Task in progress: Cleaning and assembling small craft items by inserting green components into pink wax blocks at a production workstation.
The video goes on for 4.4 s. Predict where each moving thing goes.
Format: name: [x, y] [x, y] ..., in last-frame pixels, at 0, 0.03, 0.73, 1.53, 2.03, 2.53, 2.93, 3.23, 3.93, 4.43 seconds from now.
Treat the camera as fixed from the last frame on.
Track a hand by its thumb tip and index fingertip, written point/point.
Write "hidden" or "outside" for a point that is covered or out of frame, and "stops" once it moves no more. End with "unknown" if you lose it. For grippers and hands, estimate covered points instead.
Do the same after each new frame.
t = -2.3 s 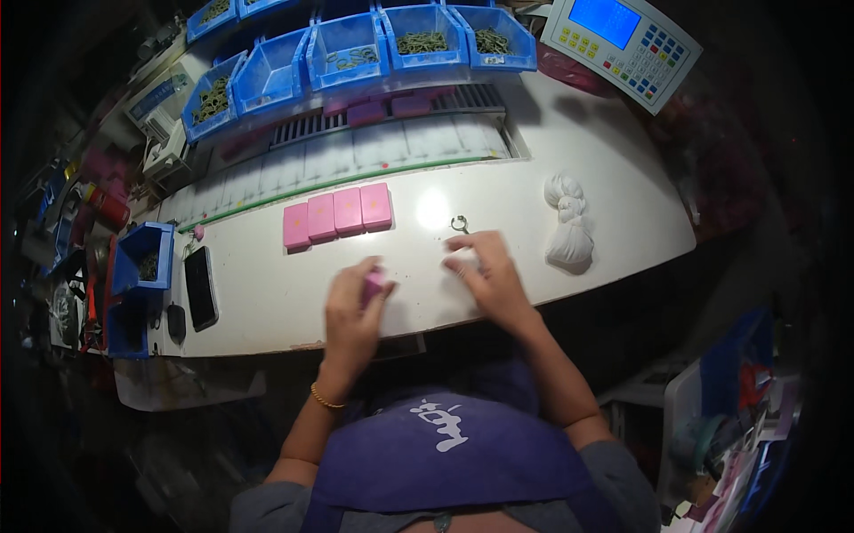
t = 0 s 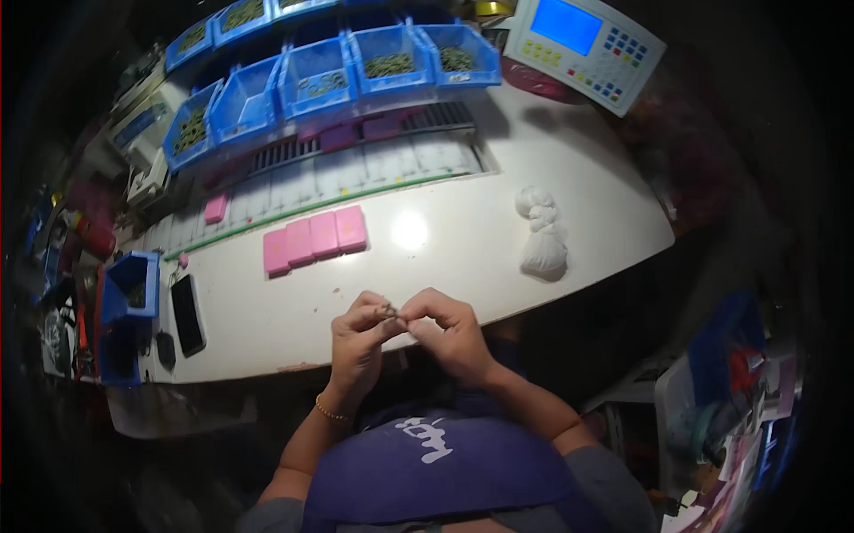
pink rubber mold block: [351, 228] [351, 228] [351, 228] [351, 228] [351, 228] [351, 228] [351, 228] [357, 237] [387, 314] [402, 295]
left hand: [400, 324]/[400, 315] [403, 323]/[403, 315] [384, 316]/[378, 305] [380, 320]/[374, 300] [374, 318]/[373, 301] [367, 323]/[365, 306] [127, 275]/[120, 275] [294, 285]/[309, 272] [387, 335]/[379, 295] [432, 360]/[406, 322]
right hand: [412, 324]/[405, 326] [413, 322]/[406, 327] [404, 348]/[402, 334] [398, 314]/[393, 305] [396, 317]/[393, 307] [405, 314]/[398, 298] [380, 265]/[375, 212] [356, 261]/[348, 205] [394, 311]/[373, 297] [423, 254]/[403, 257]

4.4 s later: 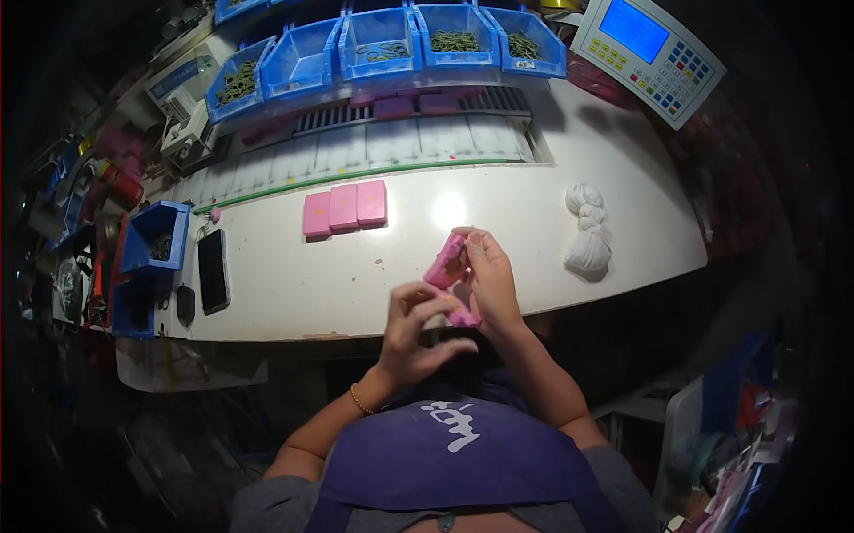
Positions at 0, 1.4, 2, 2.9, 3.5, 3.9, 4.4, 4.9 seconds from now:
pink rubber mold block: [450, 273] [424, 318] [416, 308] [430, 326] [409, 275] [437, 294] [339, 266] [304, 157]
green wax ring: [454, 266] hidden [468, 257] [473, 259] [473, 259] [473, 259] [467, 258] [463, 252]
knotted white cloth powder pouch: [587, 237] [587, 237] [587, 237] [441, 303] [502, 278] [578, 220] stops
left hand: [471, 343]/[454, 300] [406, 265]/[434, 297] [397, 260]/[446, 277] [396, 258]/[439, 273] [369, 245]/[411, 256] [430, 282]/[438, 290] [355, 279]/[337, 251] [309, 149]/[295, 142]
right hand: [476, 234]/[453, 234] [431, 307]/[433, 297] [477, 259]/[476, 252] [467, 333]/[442, 326] [537, 306]/[508, 277] [450, 300]/[441, 286] [482, 255]/[475, 235] [477, 257]/[481, 251]

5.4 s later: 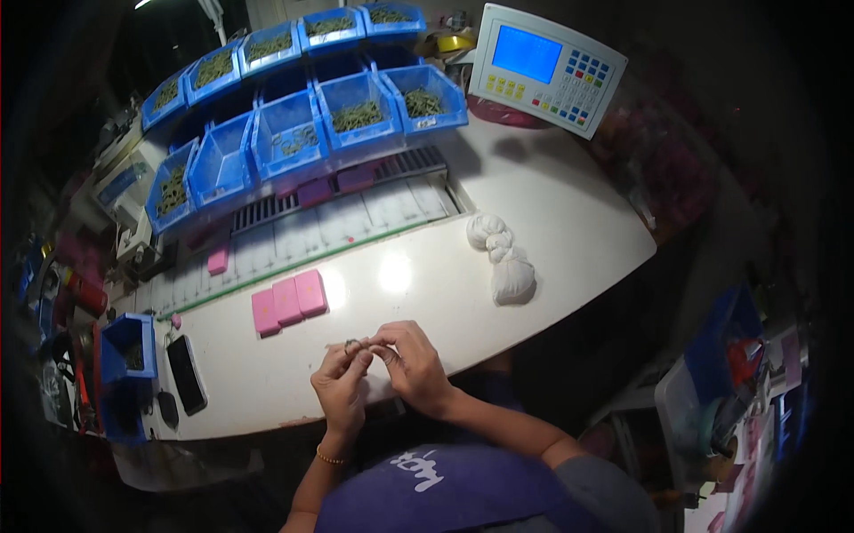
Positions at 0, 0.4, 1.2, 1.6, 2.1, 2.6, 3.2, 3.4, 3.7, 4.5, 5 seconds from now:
green wax ring: [354, 346] [352, 342] [355, 353] [355, 358] [352, 360] [358, 370] [353, 370] [357, 375] [360, 376] [358, 366] [365, 376]
left hand: [369, 354]/[363, 338] [361, 345]/[368, 338] [366, 357]/[376, 357] [369, 363]/[372, 359] [366, 364]/[371, 361] [372, 375]/[372, 367] [365, 376]/[369, 370] [373, 380]/[373, 371] [378, 379]/[380, 372] [368, 367]/[371, 367] [376, 381]/[370, 372]
right hand: [378, 348]/[379, 338] [386, 362]/[388, 343] [392, 367]/[389, 359] [391, 372]/[384, 363] [389, 370]/[385, 361] [392, 372]/[389, 365] [388, 377]/[384, 369] [392, 377]/[391, 371] [393, 376]/[395, 371] [388, 414]/[392, 409] [393, 414]/[392, 409]

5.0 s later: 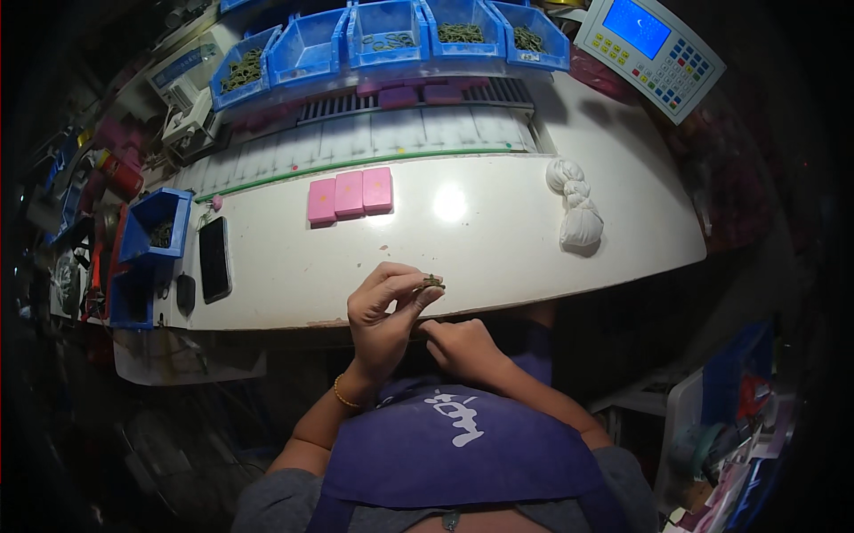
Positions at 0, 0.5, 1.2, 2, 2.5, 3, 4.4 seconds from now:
right hand: [428, 338]/[428, 334] [426, 345]/[432, 338] [423, 342]/[425, 333] [452, 294]/[443, 281] [447, 300]/[444, 286] stops

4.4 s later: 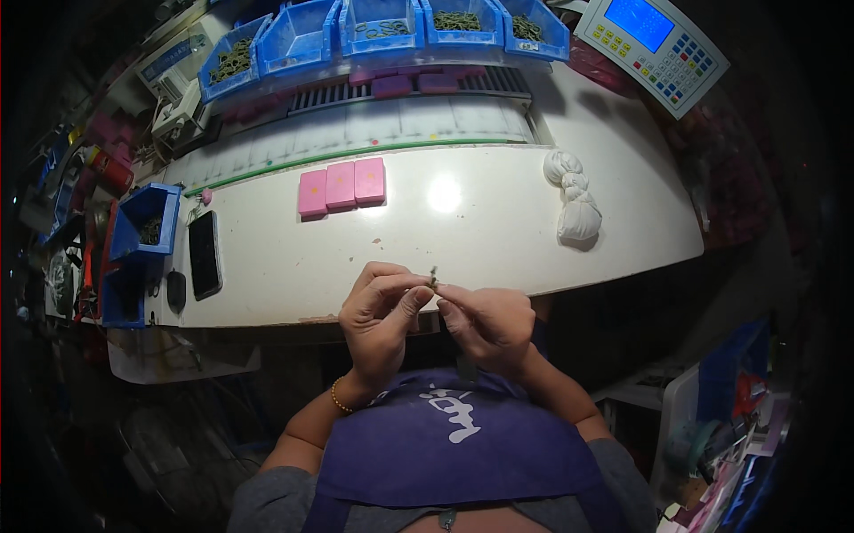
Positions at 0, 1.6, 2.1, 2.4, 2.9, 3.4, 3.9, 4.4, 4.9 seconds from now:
pink rubber mold block: [370, 180] [370, 180] [370, 180] [370, 180] [370, 180] [370, 180] [374, 177] [434, 218] [444, 254]
left hand: [423, 292]/[425, 282] [420, 292]/[422, 295] [423, 293]/[424, 295] [424, 293]/[426, 295] [426, 297]/[425, 297] [415, 283]/[417, 286] [399, 184]/[365, 151] [446, 249]/[431, 206] [437, 275]/[415, 235]
right hand: [442, 304]/[439, 283] [450, 288]/[449, 271] [450, 290]/[448, 270] [452, 286]/[450, 269] [457, 284]/[448, 260] [432, 296]/[419, 298] [542, 21]/[547, 21] [450, 223]/[436, 206] [475, 241]/[443, 228]

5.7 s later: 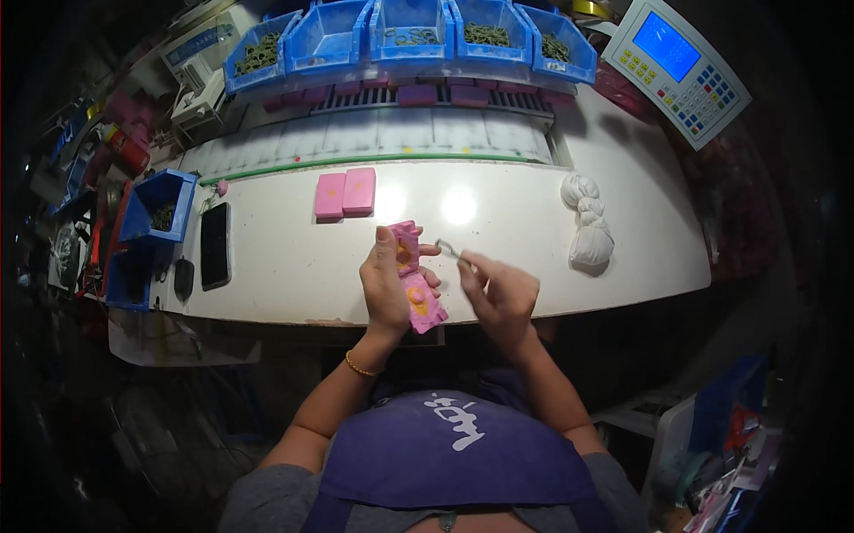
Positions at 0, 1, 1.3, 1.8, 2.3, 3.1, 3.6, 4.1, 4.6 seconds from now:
pink rubber mold block: [414, 277] [431, 295] [426, 268] [453, 270] [466, 285] [455, 279] [332, 264] [329, 130] [323, 128]
green wax ring: [447, 249] [468, 259] stops
knotted white cloth powder pouch: [588, 228] [453, 227] [441, 302] [571, 248] stops
left hand: [373, 228]/[416, 231] [411, 232]/[452, 260] [398, 228]/[437, 246] [408, 233]/[457, 256] [453, 296]/[453, 277] [439, 292]/[444, 267] [347, 280]/[331, 244] [344, 119]/[330, 119] [437, 296]/[443, 273]
right hand: [456, 276]/[466, 258] [486, 266]/[457, 222] [462, 349]/[433, 315] [449, 294]/[458, 245] [461, 300]/[462, 274] [449, 301]/[457, 287] [511, 269]/[509, 281] [474, 290]/[487, 281] [475, 277]/[481, 273]

